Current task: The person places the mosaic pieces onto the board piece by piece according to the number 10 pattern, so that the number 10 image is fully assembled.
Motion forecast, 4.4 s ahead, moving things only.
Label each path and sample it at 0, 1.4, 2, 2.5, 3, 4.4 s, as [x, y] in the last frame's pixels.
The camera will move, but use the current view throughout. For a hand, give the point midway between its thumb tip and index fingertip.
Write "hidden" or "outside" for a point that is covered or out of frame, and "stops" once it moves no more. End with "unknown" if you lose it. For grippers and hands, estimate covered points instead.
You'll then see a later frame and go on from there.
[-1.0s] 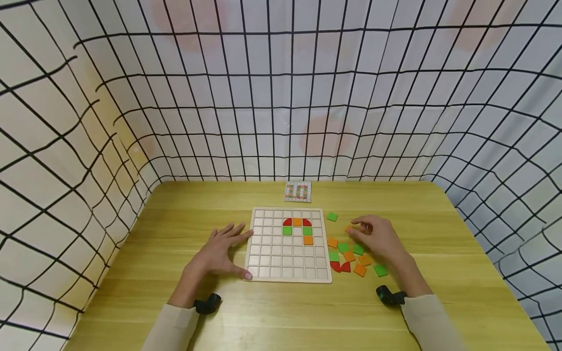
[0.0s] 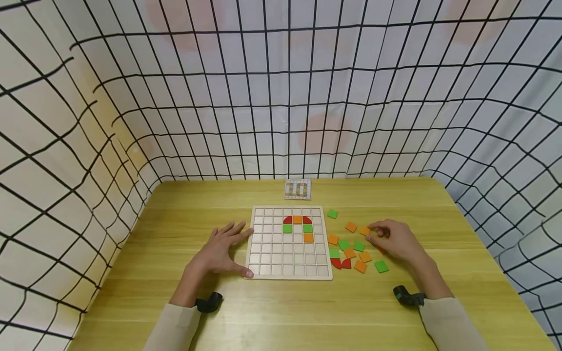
orange square tile: [365, 231] [340, 227] [303, 230] [289, 235] stops
right hand: [370, 233] [345, 230] [308, 233] [294, 237] [293, 237] [358, 240]

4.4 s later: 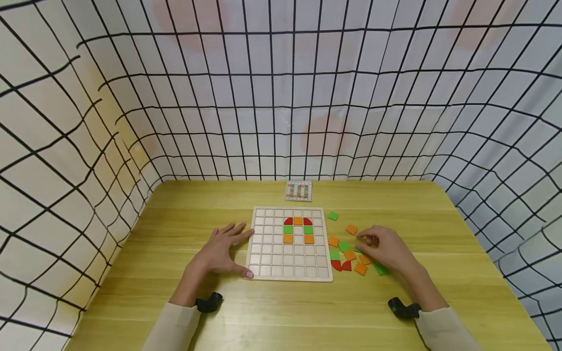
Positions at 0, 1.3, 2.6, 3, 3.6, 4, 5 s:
green square tile: [359, 248] [358, 243] [311, 249] stops
right hand: [359, 242] [361, 245] [315, 250] [314, 250] [335, 242] [350, 244] [360, 246]

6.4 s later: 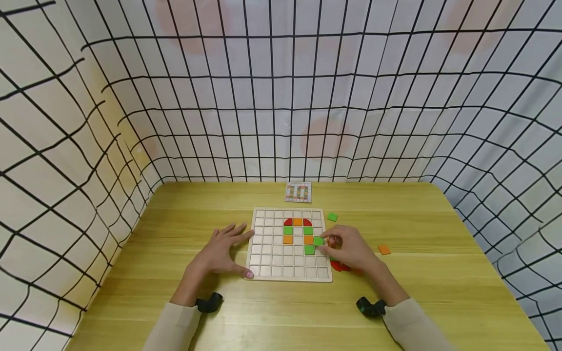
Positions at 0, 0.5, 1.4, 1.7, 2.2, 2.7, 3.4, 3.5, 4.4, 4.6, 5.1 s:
green square tile: [319, 241] [298, 246] [288, 249] stops
right hand: [323, 245] [303, 247] [293, 250] [294, 249] [311, 243] [335, 248] [348, 265] [348, 264] [350, 263] [351, 263] [346, 263]

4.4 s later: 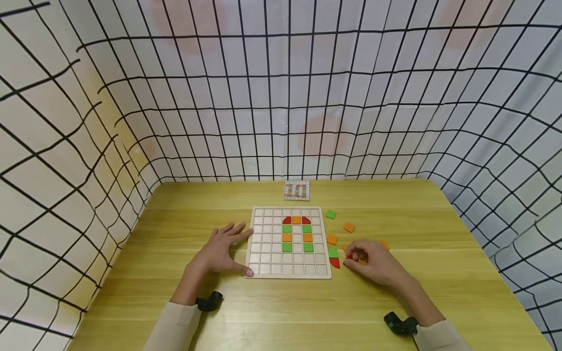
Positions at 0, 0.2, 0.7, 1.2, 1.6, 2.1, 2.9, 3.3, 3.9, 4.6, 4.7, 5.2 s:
red quarter-circle tile: [350, 256] [350, 257] [341, 257] [321, 256] [320, 257] [322, 257] [315, 256] [310, 257] stops
right hand: [349, 260] [350, 260] [345, 260] [327, 258] [327, 258] [325, 259] [317, 257] [313, 257] [312, 254] [346, 234] [350, 232] [353, 229]

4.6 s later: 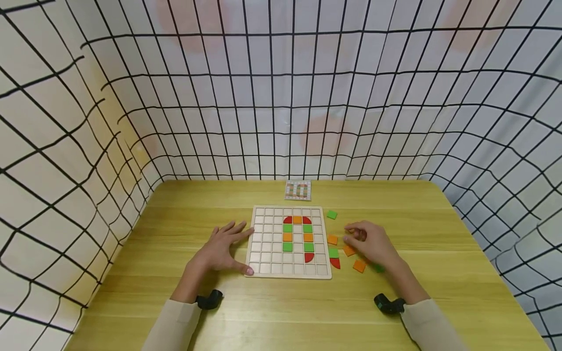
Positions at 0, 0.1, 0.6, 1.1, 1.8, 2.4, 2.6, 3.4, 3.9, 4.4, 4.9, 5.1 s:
orange square tile: [350, 228] [350, 228] [350, 228] [352, 230] [333, 236] [299, 253] [299, 256] stops
right hand: [347, 234] [351, 232] [354, 229] [356, 231] [336, 238] [303, 254] [303, 257] [304, 256] [325, 250] [342, 261] stops

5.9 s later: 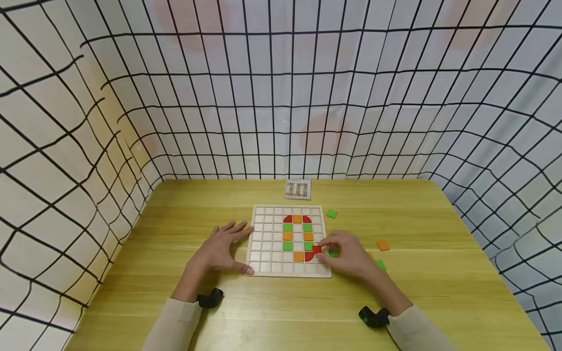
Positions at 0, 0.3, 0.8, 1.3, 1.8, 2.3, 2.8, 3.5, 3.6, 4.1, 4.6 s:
red quarter-circle tile: [317, 250] [300, 251] [287, 253] stops
orange square tile: [333, 238] [333, 238] [333, 238] [333, 238] [333, 238] [333, 238] [333, 238] [333, 237] [333, 237] [312, 223] [278, 216]
right hand: [320, 252] [304, 253] [291, 256] [293, 256] [299, 250] [324, 240] [338, 237] [338, 239] [338, 238] [317, 226] [282, 218]

